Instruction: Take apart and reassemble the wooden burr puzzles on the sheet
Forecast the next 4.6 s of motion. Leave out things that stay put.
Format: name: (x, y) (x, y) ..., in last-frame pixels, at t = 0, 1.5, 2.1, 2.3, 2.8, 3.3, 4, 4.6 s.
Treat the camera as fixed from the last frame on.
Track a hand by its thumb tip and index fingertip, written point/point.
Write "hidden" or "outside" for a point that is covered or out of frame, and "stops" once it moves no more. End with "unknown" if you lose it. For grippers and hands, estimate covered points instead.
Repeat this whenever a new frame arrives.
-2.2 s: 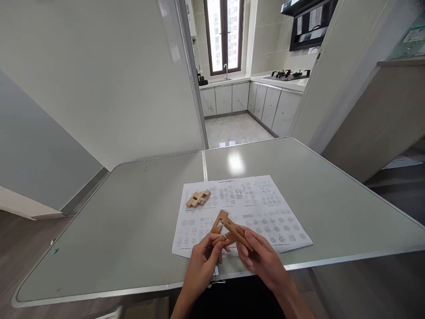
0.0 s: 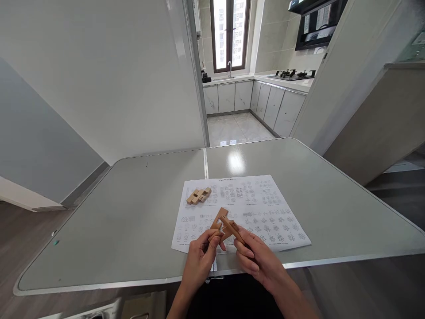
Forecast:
dark wooden cross puzzle: (231, 231) (233, 234) (234, 244) (235, 245) (234, 244) (239, 243) (243, 236) (246, 222)
left hand: (220, 236)/(225, 238) (224, 239)/(229, 240) (228, 245)/(233, 250) (228, 246)/(233, 249) (227, 245)/(233, 244) (230, 242)/(234, 244) (219, 225)/(227, 227) (216, 223)/(215, 228)
right hand: (239, 226)/(232, 234) (238, 228)/(235, 245) (242, 234)/(223, 241) (245, 233)/(224, 241) (244, 234)/(224, 241) (256, 241)/(232, 243) (258, 231)/(238, 234) (258, 215)/(243, 221)

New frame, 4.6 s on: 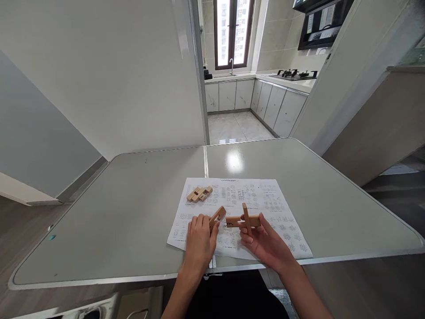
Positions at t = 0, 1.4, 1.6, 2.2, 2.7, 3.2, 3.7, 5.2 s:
dark wooden cross puzzle: (246, 221) (239, 232) (240, 232) (245, 225) (241, 230) (240, 234) (239, 235) (235, 235)
dark slotted wooden plank: (217, 217) (241, 226) (242, 227) (247, 225) (244, 229) (243, 234) (241, 235) (234, 239)
left hand: (216, 221)/(215, 226) (231, 226)/(231, 223) (234, 228)/(232, 225) (229, 227)/(225, 220) (232, 234)/(236, 237) (233, 238)/(238, 243) (232, 237)/(236, 243) (225, 233)/(229, 220)
right hand: (258, 213)/(243, 219) (250, 238)/(235, 228) (249, 237)/(233, 226) (254, 217)/(239, 222) (248, 254)/(240, 209) (245, 252)/(238, 213) (242, 254)/(237, 214) (231, 257)/(231, 221)

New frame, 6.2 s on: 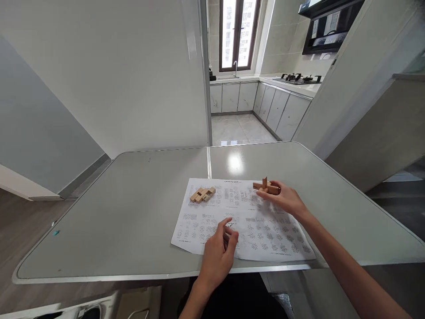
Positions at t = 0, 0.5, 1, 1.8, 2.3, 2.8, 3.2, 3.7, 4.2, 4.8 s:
light notched wooden block: (197, 194) (197, 194) (197, 194) (200, 195) (208, 199) (232, 227) (228, 234) (218, 228) (213, 227) (230, 236)
light notched wooden block: (209, 194) (209, 194) (209, 194) (209, 194) (217, 200) (244, 232) (247, 235) (247, 235) (247, 235) (249, 240)
light notched wooden block: (203, 195) (203, 195) (203, 195) (203, 195) (212, 200) (237, 231) (239, 237) stops
left hand: (236, 231)/(234, 219) (248, 240)/(247, 229) (244, 240)/(245, 231) (208, 204)/(200, 190) (216, 204)/(209, 189) (241, 239)/(234, 214) (229, 251)/(228, 225) (212, 232)/(209, 224) (205, 230)/(212, 228) (221, 237)/(229, 249)
right hand: (259, 192)/(266, 184) (258, 185)/(264, 193) unknown

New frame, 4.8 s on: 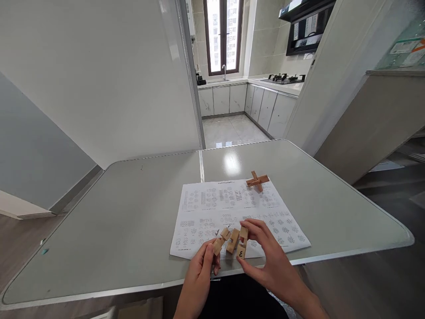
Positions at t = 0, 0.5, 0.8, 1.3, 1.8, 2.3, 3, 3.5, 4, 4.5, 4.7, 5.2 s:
light notched wooden block: (221, 240) (221, 253) (220, 252) (219, 248) (218, 245) (211, 241) (221, 259) (221, 263) (220, 262) (227, 262) (229, 263) (233, 260)
light notched wooden block: (242, 242) (230, 258) (228, 259) (229, 263) (209, 239) (206, 236) (219, 249) (222, 248) (222, 253) (228, 252) (230, 255) (231, 255)
light notched wooden block: (232, 241) (232, 241) (232, 241) (232, 241) (232, 241) (231, 240) (229, 253) (230, 261) (230, 260) (232, 257) stops
left hand: (214, 242)/(223, 253) (219, 247)/(225, 264) (219, 247)/(228, 256) (225, 250)/(231, 268) (216, 244)/(217, 260) (209, 240)/(210, 255) (218, 248)/(219, 267) (217, 247)/(219, 264) (215, 244)/(223, 259) (224, 249)/(233, 247) (228, 251)/(237, 248) (241, 285)/(234, 240)
right hand: (244, 254)/(240, 224) (240, 263)/(215, 241) (237, 260)/(213, 241) (240, 264)/(216, 244) (233, 257)/(227, 225) (233, 250)/(232, 229) (239, 256)/(221, 242) (235, 262)/(217, 252) (236, 268)/(218, 244) (238, 251)/(225, 234) (236, 254)/(225, 235) (238, 247)/(223, 241)

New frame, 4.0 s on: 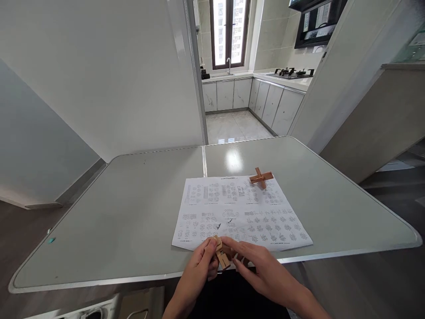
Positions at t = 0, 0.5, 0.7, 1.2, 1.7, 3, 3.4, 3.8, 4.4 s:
light notched wooden block: (222, 255) (229, 255) (231, 257) (235, 254) (232, 263) (274, 192) stops
light notched wooden block: (224, 246) (230, 246) (232, 249) (233, 249) (230, 259) (275, 192) stops
light notched wooden block: (232, 253) (234, 251) (235, 249) (236, 251) (234, 256) (276, 192) stops
left hand: (218, 238)/(225, 252) (226, 243)/(235, 242) (230, 245)/(238, 242) (242, 278)/(236, 235) (242, 287)/(234, 242) (193, 236)/(187, 216) (187, 226)/(181, 209) (187, 228)/(183, 211) (187, 229)/(185, 214)
right hand: (237, 262)/(220, 238) (240, 245)/(227, 229) (238, 249)/(227, 230) (240, 241)/(225, 235) (239, 251)/(243, 271) (273, 197)/(277, 218) (256, 218)/(261, 234) stops

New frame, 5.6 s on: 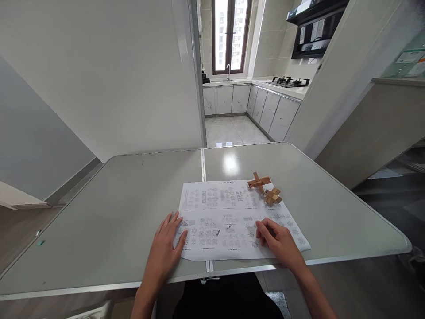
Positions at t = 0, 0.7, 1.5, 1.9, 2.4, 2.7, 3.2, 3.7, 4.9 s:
dark wooden cross puzzle: (259, 183) (259, 183) (255, 180) (238, 183) (230, 203) (225, 194) (224, 197) (225, 197) (232, 183)
dark slotted wooden plank: (260, 183) (260, 183) (255, 181) (239, 184) (229, 203) (223, 195) (224, 198) (223, 197) (211, 190)
left hand: (185, 232)/(184, 218) (185, 232)/(183, 218) (185, 232)/(183, 218) (209, 209)/(210, 199) (226, 214)/(235, 189) (230, 210)/(224, 183) (233, 211)/(223, 183) (234, 213)/(224, 185) (214, 188)/(213, 186)
right hand: (256, 222)/(259, 238) (251, 196)/(249, 205) (249, 177)/(252, 185) (238, 187)/(242, 199) (234, 205)/(241, 217) (234, 188)/(225, 197) (231, 190)/(235, 201) (229, 191)/(233, 201) (239, 182)/(241, 190)

